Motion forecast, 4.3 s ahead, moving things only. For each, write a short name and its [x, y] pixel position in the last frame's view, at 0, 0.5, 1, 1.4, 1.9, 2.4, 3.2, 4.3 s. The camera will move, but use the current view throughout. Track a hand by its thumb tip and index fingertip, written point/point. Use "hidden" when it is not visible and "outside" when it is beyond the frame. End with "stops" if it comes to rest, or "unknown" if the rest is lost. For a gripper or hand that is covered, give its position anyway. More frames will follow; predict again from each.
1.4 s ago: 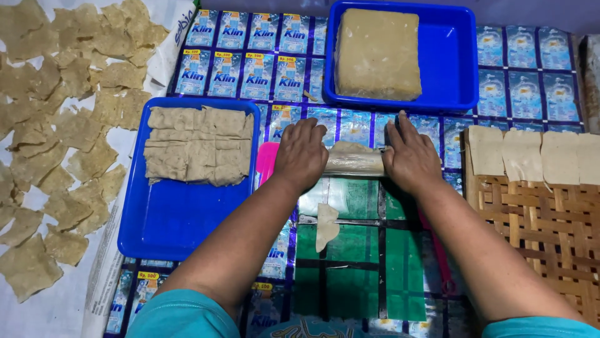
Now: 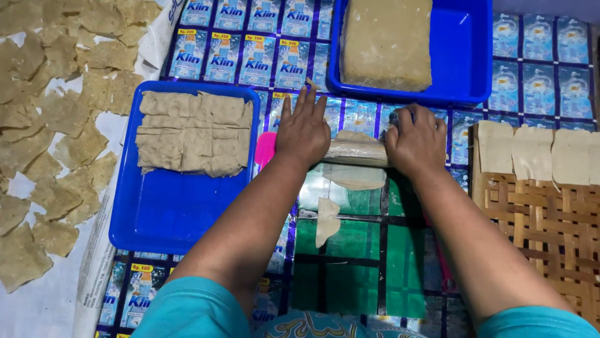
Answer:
plastic-wrapped rolling pin: [356, 153] [353, 176] [353, 189] [351, 165] [350, 151] [353, 183] [308, 162] [301, 166]
pink plastic spatula: [441, 255] [441, 255] [441, 255] [441, 255] [441, 255] [441, 255] [441, 258] [384, 239]
left hand: [322, 122]/[323, 99] [325, 171]/[320, 147] [328, 200]/[322, 173] [329, 147]/[322, 129] [319, 120]/[308, 86] [330, 188]/[326, 161] [306, 215]/[316, 193] [306, 225]/[314, 203]
right hand: [391, 130]/[398, 114] [378, 172]/[395, 145] [374, 200]/[398, 169] [376, 148]/[392, 126] [373, 108]/[394, 78] [376, 187]/[396, 157] [432, 232]/[443, 231] [388, 207]/[395, 209]

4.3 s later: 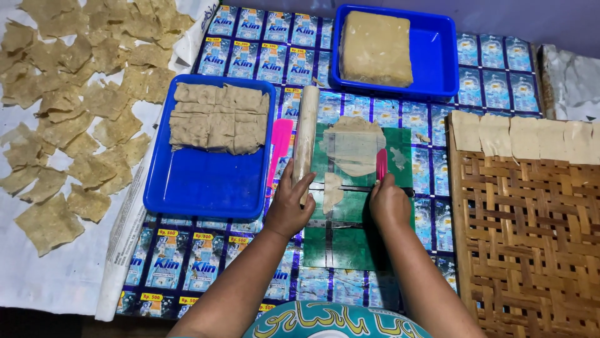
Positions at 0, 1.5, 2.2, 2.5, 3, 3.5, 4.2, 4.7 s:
pink plastic spatula: [382, 178] [334, 182] [336, 151] [378, 154] [413, 137] [403, 134] [381, 129] [366, 129]
right hand: [378, 184]/[385, 186] [337, 189]/[342, 187] [339, 158]/[344, 160] [382, 162]/[382, 158] [406, 142]/[408, 141] [400, 138]/[401, 139] [379, 137]/[380, 137] [365, 135]/[364, 133]

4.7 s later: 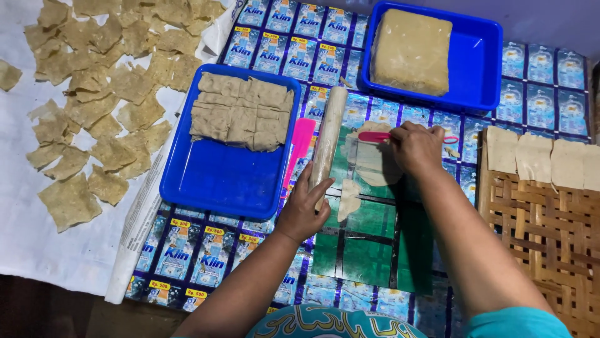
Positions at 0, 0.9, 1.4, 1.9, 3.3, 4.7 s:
pink plastic spatula: [397, 138] [431, 172] [406, 170] [400, 171] [338, 208] [429, 173]
small dough scrap: hidden hidden [376, 180] [376, 180] [341, 182] [338, 184]
left hand: [324, 200]/[335, 179] [325, 201]/[335, 180] [324, 201]/[333, 180] [323, 203]/[333, 182] [319, 208]/[333, 187] [327, 209]/[334, 193]
right hand: [393, 141]/[392, 139] [427, 179]/[429, 178] [402, 176]/[403, 173] [398, 177]/[403, 178] [342, 222]/[342, 200] [433, 182]/[423, 169]

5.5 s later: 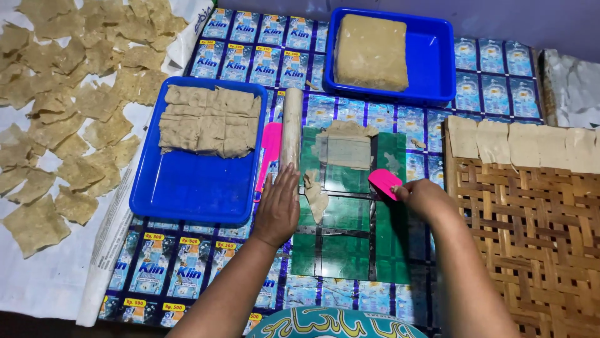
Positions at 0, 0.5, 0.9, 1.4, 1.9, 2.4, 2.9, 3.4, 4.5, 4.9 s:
pink plastic spatula: [398, 192] [391, 177] [396, 163] [375, 184] [393, 197] stops
thin dough sheet: [348, 152] [350, 153] [354, 150] [344, 146] [408, 183] [580, 222] outside outside outside outside
left hand: [295, 195]/[300, 172] [354, 187]/[347, 160] [353, 156]/[349, 154] [343, 138]/[343, 135] [388, 169]/[386, 171] [463, 242]/[467, 213] [462, 249]/[468, 215] [467, 248]/[473, 212] [466, 244]/[468, 210] [455, 226]/[454, 225]
right hand: [400, 191]/[403, 197] [391, 174]/[393, 180] [411, 164]/[411, 172] [379, 167]/[370, 172] [457, 184]/[437, 185] outside outside outside outside [471, 186]/[460, 189]

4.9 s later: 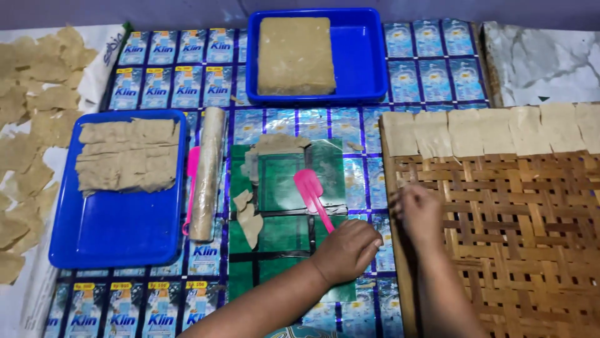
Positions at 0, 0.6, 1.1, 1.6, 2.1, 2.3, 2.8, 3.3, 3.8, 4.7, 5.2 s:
plastic-wrapped rolling pin: [207, 175] [207, 175] [207, 175] [207, 175] [203, 164] [228, 166] [267, 158] [269, 156] [272, 160] [275, 175] [273, 160]
pink plastic spatula: [317, 203] [327, 186] [305, 166] [326, 173] [349, 184] [339, 186] hidden hidden hidden [344, 192] [344, 192]
ragged strip of dough: [279, 144] [267, 145] [261, 144] [250, 159] [181, 176] stops
left hand: [376, 243]/[376, 242] [249, 157]/[246, 137] [259, 151]/[249, 141] [262, 163]/[254, 150] [208, 200]/[185, 168] [212, 207]/[199, 172] [239, 175]/[244, 148] [235, 132]/[236, 140] [233, 142]/[234, 141] [234, 165]/[235, 145] [229, 134]/[231, 111]
right hand: [405, 189]/[395, 193] [330, 190]/[336, 188] [313, 172]/[317, 171] [333, 180]/[339, 178] [356, 203]/[362, 190] [347, 193]/[356, 181] [292, 134]/[303, 137] [294, 134]/[305, 141] [298, 143]/[302, 134] [303, 163]/[306, 137] [293, 126]/[296, 98]

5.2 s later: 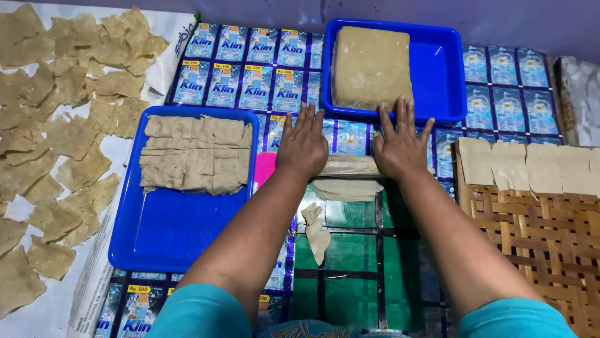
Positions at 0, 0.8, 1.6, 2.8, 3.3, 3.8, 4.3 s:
plastic-wrapped rolling pin: [351, 166] [347, 187] [345, 164] [345, 180] [342, 157] [351, 184] [297, 140]
left hand: [320, 136]/[320, 113] [321, 182]/[313, 158] [318, 133]/[312, 109] [323, 174]/[317, 148] [319, 122]/[309, 100] [327, 202]/[315, 168] [299, 192]/[281, 168]
right hand: [378, 134]/[383, 107] [374, 184]/[387, 157] [369, 130]/[379, 103] [371, 174]/[384, 146] [364, 118]/[375, 92] [416, 214]/[430, 202] [423, 216]/[430, 217]

